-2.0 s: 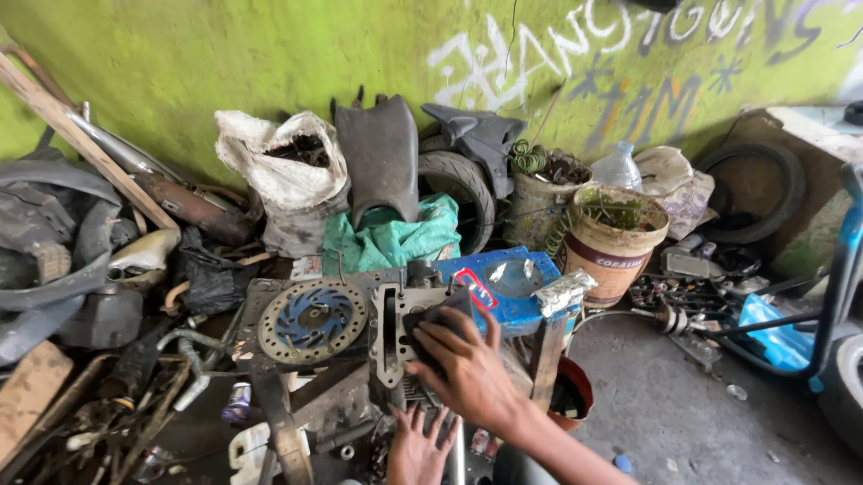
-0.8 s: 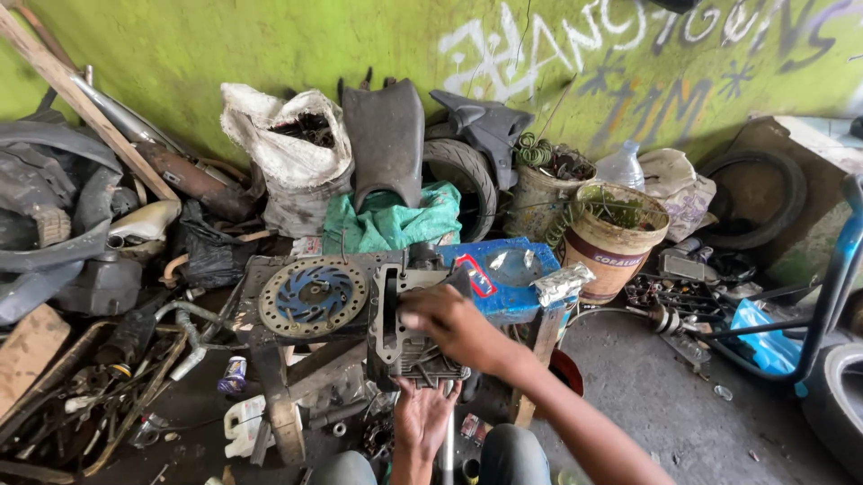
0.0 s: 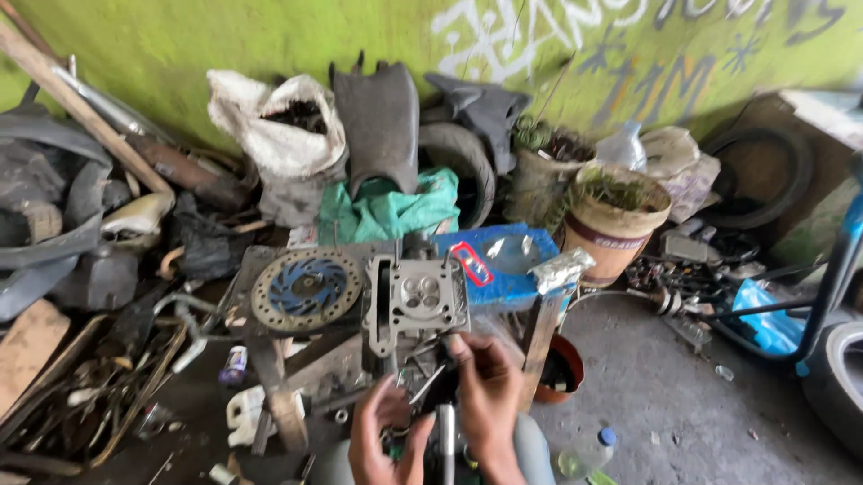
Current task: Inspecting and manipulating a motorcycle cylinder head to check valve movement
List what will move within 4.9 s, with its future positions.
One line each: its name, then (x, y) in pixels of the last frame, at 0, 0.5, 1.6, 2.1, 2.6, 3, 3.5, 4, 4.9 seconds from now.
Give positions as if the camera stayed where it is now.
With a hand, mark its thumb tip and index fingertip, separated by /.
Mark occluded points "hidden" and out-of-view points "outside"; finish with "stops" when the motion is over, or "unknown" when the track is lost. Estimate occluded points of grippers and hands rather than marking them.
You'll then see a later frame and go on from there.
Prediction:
black rag: (442, 384) (424, 412) (417, 413) (416, 403) (416, 406) (410, 400) (402, 401) (412, 414) (415, 420)
steel engine valve: (429, 377) (396, 407) (407, 397) (391, 403) (387, 403) (386, 403) (378, 407) (379, 403) (402, 424)
left hand: (422, 426)/(395, 392) (408, 407)/(402, 401) (408, 410)/(401, 424) (383, 421)/(376, 420) (381, 421)/(385, 439) (383, 420)/(385, 436) (375, 423)/(384, 462) (364, 419)/(365, 417) (392, 433)/(403, 447)
right hand: (452, 346)/(451, 344) (438, 384)/(432, 372) (422, 384)/(417, 372) (395, 383)/(399, 378) (392, 381)/(402, 392) (390, 376)/(407, 400) (386, 395)/(397, 390) (393, 402)/(391, 395) (397, 398)/(411, 414)

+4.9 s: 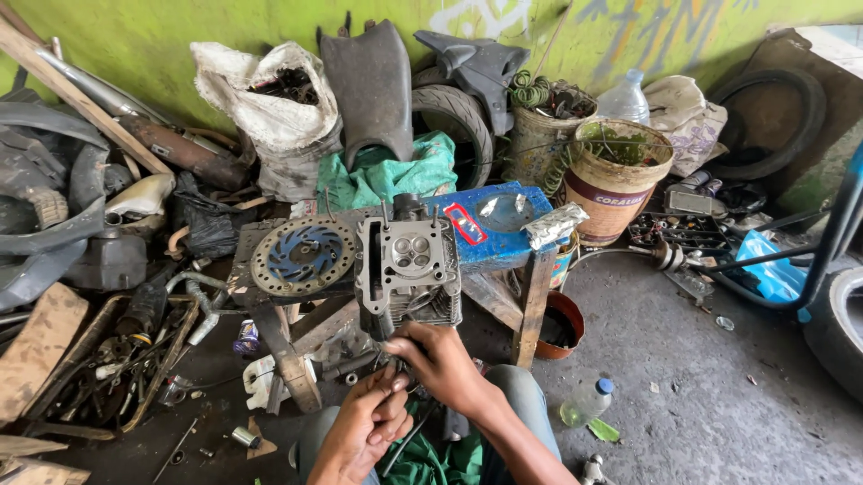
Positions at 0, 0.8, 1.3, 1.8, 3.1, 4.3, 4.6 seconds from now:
black rag: (409, 361) (436, 391) (438, 356) (466, 385) (426, 384) (404, 408) (395, 459)
steel engine valve: (398, 366) (411, 368) (406, 358) (415, 362) (391, 366) (369, 395) (352, 396)
left hand: (390, 376)/(401, 388) (405, 385)/(412, 392) (399, 383)/(418, 386) (405, 385)/(424, 394) (397, 385)/(389, 351) (359, 401)/(363, 384) (333, 386)/(342, 374)
right hand: (390, 341)/(404, 356) (412, 341)/(404, 353) (464, 324)/(436, 319) (467, 364)/(466, 334) (410, 375)/(407, 363) (385, 402)/(379, 402) (382, 420)/(384, 425)

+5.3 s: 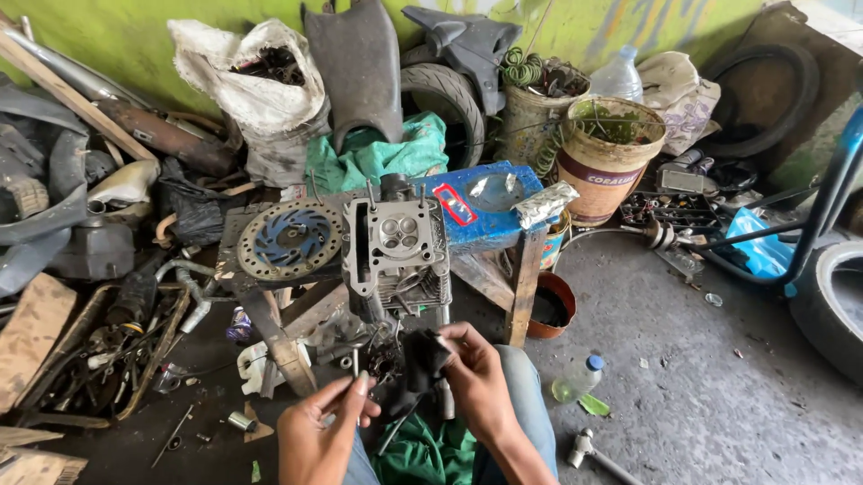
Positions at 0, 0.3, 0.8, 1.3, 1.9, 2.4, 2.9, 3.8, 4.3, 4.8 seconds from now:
black rag: (419, 366) (399, 375) (377, 388) (384, 393) (468, 356) (429, 276) (431, 289) (458, 321) (461, 308) (460, 299)
steel engine valve: (356, 364) (378, 382) (378, 395) (375, 407) (423, 287) (390, 246) stops
left hand: (366, 393)/(372, 386) (375, 402)/(371, 385) (373, 398)/(387, 393) (372, 416)/(380, 419) (389, 339)/(414, 334) (421, 336)/(405, 299) (429, 318)/(401, 290) (453, 360)/(457, 341) (419, 322)/(425, 315) (415, 319)/(420, 323)
right hand: (433, 353)/(429, 345) (387, 367)/(375, 346) (386, 378)/(371, 364) (399, 381)/(390, 373) (419, 281)/(425, 304) (389, 234)/(397, 235) (386, 241)/(395, 235) (439, 246)/(397, 230) (444, 251)/(417, 236) (441, 251)/(419, 241)

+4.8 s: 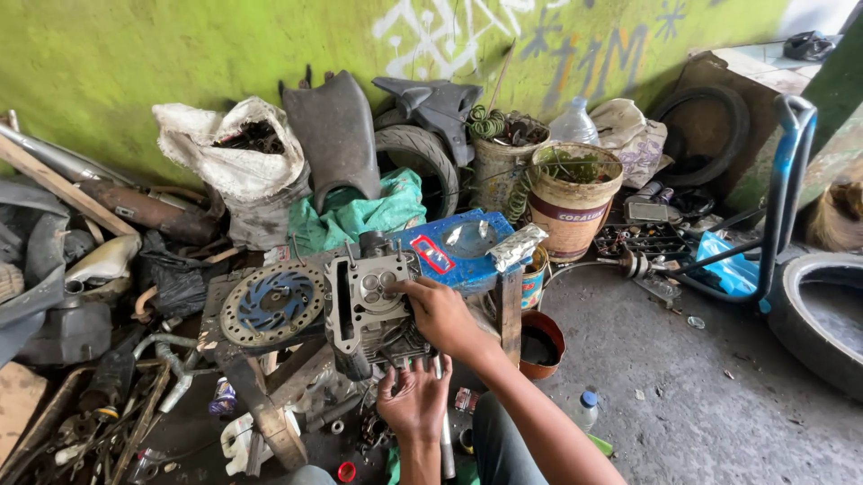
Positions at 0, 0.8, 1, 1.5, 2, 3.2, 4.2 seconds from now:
black rag: (434, 344) (428, 346) (439, 342) (439, 352) (392, 405) (373, 444) (380, 454)
steel engine valve: (390, 294) (386, 295) (387, 290) (385, 258) (385, 392) (340, 443) (361, 439)
left hand: (393, 367)/(398, 371) (382, 364)/(392, 337) (384, 364)/(392, 348) (389, 419)/(404, 397) (379, 422)/(372, 408) (345, 451)/(337, 437) (352, 461)/(351, 454)
right hand: (412, 297)/(391, 289) (389, 299)/(387, 284) (387, 286)/(396, 277) (389, 246)/(401, 234) (389, 380)/(385, 388) (373, 442)/(369, 422) (391, 416)/(371, 417)

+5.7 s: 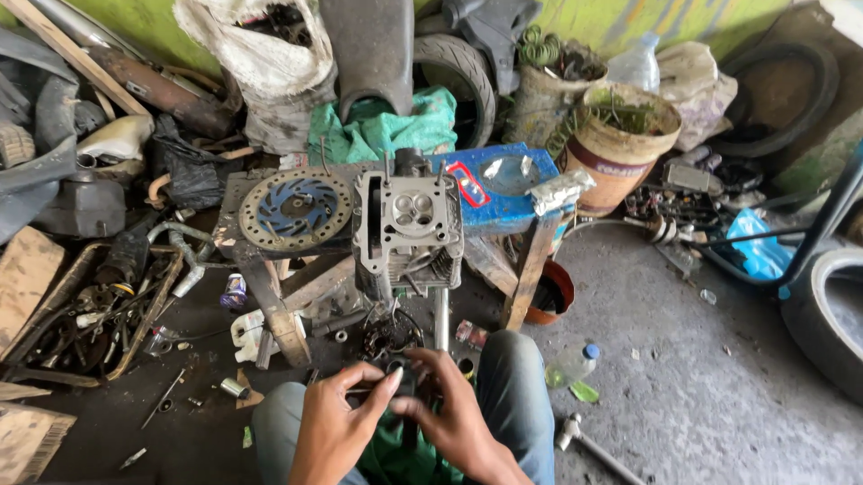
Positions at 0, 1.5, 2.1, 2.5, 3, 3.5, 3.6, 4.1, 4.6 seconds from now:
black rag: (415, 388) (386, 367) (386, 398) (390, 367) (395, 381) (402, 398) (400, 392) (389, 375) (395, 358)
steel engine valve: (369, 391) (368, 373) (375, 376) (375, 373) (382, 373) (392, 378) (381, 375) (374, 368) (380, 367)
left hand: (396, 383)/(389, 395) (357, 386)/(356, 390) (370, 392)/(370, 406) (370, 386)/(369, 387) (377, 394)/(380, 395) (389, 391)/(391, 405) (381, 384)/(385, 410) (367, 377)/(358, 386) (380, 382)/(373, 394)
right hand: (393, 415)/(410, 353) (383, 364)/(379, 365) (383, 356)/(387, 375) (385, 369)/(382, 354) (393, 360)/(394, 366) (399, 355)/(406, 383) (400, 363)/(399, 382) (398, 352)/(401, 376) (401, 357)/(397, 359)

